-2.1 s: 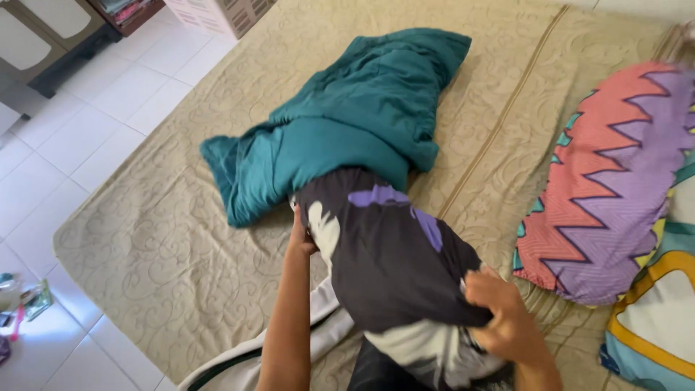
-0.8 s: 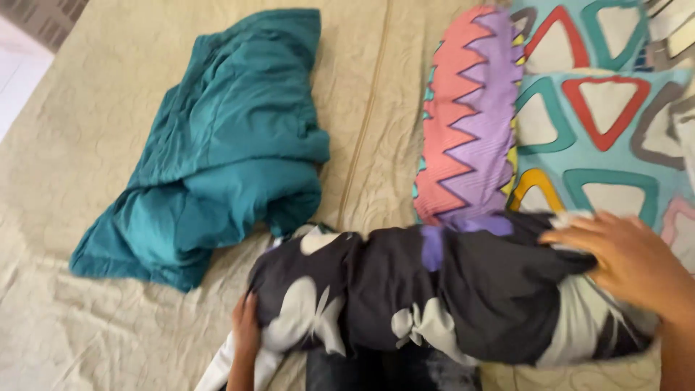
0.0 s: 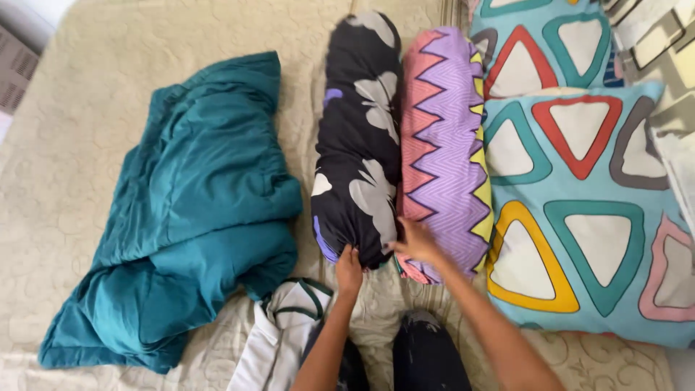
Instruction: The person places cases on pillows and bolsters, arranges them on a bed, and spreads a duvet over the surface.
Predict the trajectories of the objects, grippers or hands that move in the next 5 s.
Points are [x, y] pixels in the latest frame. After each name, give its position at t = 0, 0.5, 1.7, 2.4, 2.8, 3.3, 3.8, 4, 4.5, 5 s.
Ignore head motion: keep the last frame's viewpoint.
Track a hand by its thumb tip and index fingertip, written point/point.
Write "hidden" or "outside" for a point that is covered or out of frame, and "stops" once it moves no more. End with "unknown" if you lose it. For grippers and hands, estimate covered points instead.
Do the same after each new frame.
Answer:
black butterfly-print bolster: [358, 139] [360, 147] [346, 198] [346, 198] [346, 198] [346, 198] [346, 198] [346, 198] [346, 198] hidden
white cloth with green trim: [274, 348] [274, 348] outside outside outside outside outside outside outside outside
left hand: [355, 248]/[356, 249] [331, 264]/[328, 266] outside outside outside outside outside outside outside unknown
right hand: [399, 238]/[410, 227] [406, 238]/[404, 240] [391, 343]/[394, 322] [350, 368]/[345, 319] [347, 374]/[345, 312] outside outside outside unknown

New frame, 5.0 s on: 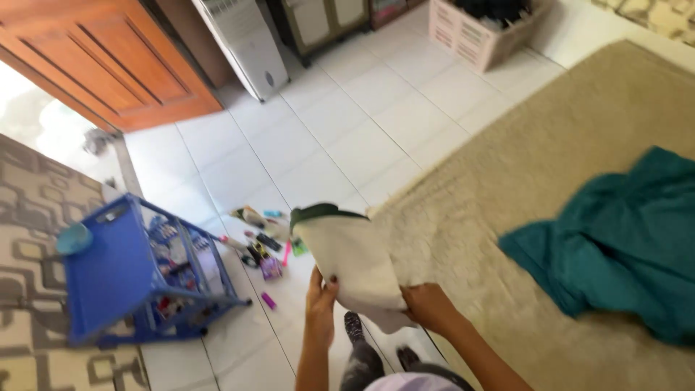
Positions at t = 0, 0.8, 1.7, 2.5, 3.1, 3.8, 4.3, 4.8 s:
white cloth with green trim: [353, 266] [395, 177] [439, 81] [486, 2] [517, 11] stops
teal duvet: [624, 244] [624, 244] [624, 244] [624, 244] [624, 244] [624, 244] [591, 217] [563, 193]
left hand: [336, 279]/[328, 254] [355, 130]/[370, 105] [428, 14]/outside outside outside [532, 109]/[560, 110] [565, 175]/[580, 175] [590, 179]/[593, 185]
right hand: [404, 309]/[403, 293] [361, 134]/[356, 127] [439, 9]/[447, 8] outside outside [518, 136]/[521, 149] [502, 165]/[513, 184] [507, 163]/[516, 181]

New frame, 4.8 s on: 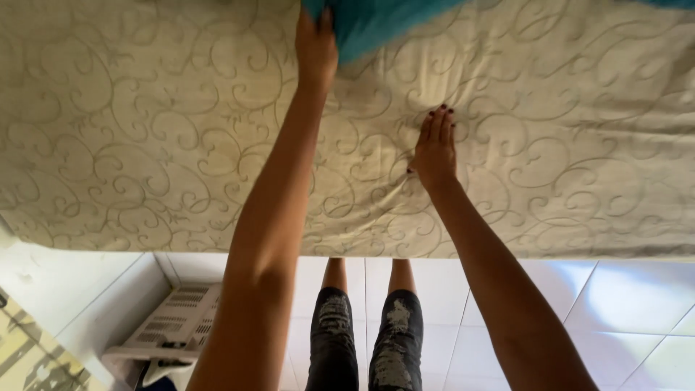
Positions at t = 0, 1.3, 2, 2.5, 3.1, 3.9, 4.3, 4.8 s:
teal duvet: [375, 20] [366, 37] hidden hidden outside hidden hidden hidden
left hand: [325, 2]/outside [338, 265]/[340, 238] outside outside outside unknown
right hand: [410, 161]/[432, 116] [367, 235]/[425, 184] outside outside/[410, 339] [325, 303]/[344, 256] unknown

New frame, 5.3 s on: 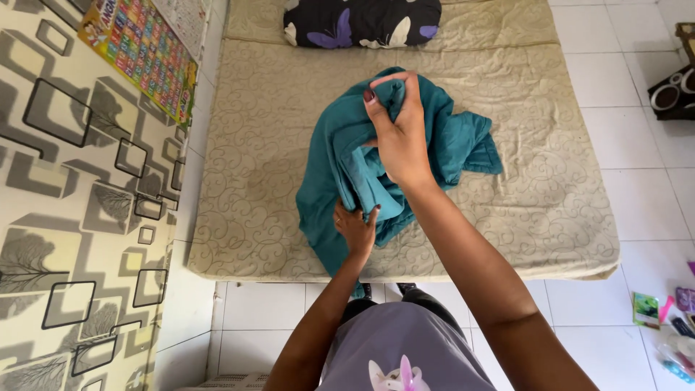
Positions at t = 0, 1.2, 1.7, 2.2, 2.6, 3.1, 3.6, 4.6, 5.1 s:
teal duvet: [375, 163] [395, 172] [400, 158] [403, 167] [396, 173] [405, 162] [413, 164] [422, 158] [475, 173]
left hand: [379, 209]/[364, 213] [279, 217]/[271, 226] [367, 225]/[357, 216] [357, 247]/[346, 241] [324, 247]/[313, 241] [353, 234]/[348, 221] [367, 241]/[358, 234] [421, 234]/[416, 223] [433, 208]/[434, 198]
right hand: [368, 93]/[377, 87] [582, 168]/[603, 158] [389, 216]/[388, 196] [423, 158]/[422, 151] [448, 149]/[447, 144] [423, 226]/[417, 179] [408, 236]/[411, 217] [443, 230]/[453, 205] [585, 206]/[616, 196]

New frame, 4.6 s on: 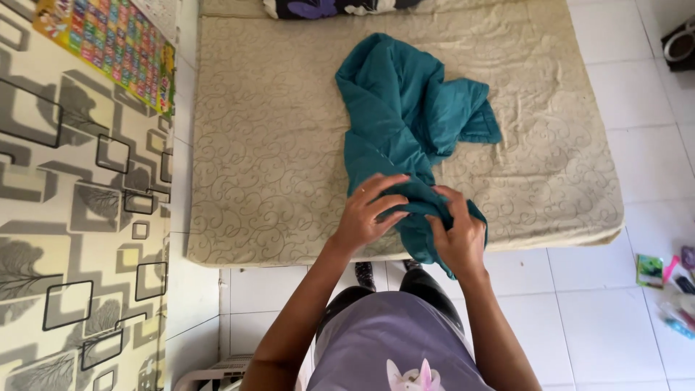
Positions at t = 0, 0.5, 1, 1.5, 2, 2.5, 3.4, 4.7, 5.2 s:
teal duvet: [404, 136] [463, 148] outside [653, 170] [665, 168] [605, 139] [549, 138] [616, 92] [509, 184]
left hand: [407, 217]/[401, 206] [424, 185]/[425, 175] [490, 76]/[495, 57] [562, 164]/[545, 144] [512, 167]/[512, 163] [558, 168]/[544, 154] [544, 182]/[529, 176] outside [379, 189]/[382, 172]
right hand: [429, 211]/[439, 185] [578, 182]/[611, 169] outside outside outside outside [566, 215]/[578, 142] outside [678, 131]/outside

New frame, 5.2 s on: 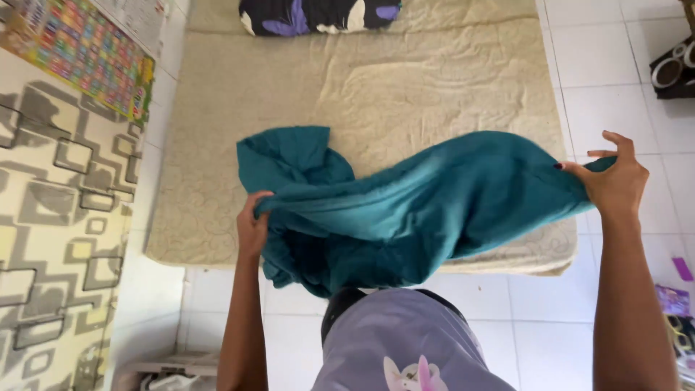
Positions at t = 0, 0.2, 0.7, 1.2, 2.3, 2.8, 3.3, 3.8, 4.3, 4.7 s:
teal duvet: [391, 212] [377, 221] [308, 218] [300, 229] [399, 182] [360, 190] [366, 188] [313, 175] [324, 213] [295, 209]
left hand: [269, 208]/[271, 192] [275, 220]/[282, 203] [343, 246]/[336, 236] [335, 272]/[322, 272] [307, 203]/[303, 190] [394, 219]/[388, 209] [357, 247]/[351, 237] [206, 159]/[200, 160] [325, 289]/[307, 242] [268, 278]/[268, 271]
right hand: [563, 170]/[603, 146] [543, 180]/[557, 172] [359, 243]/[349, 215] [357, 227]/[365, 218] [534, 152]/[581, 124] [409, 218]/[410, 190] [435, 161]/[421, 143] [460, 172]/[460, 159] [358, 265]/[350, 251] [312, 269]/[294, 221]

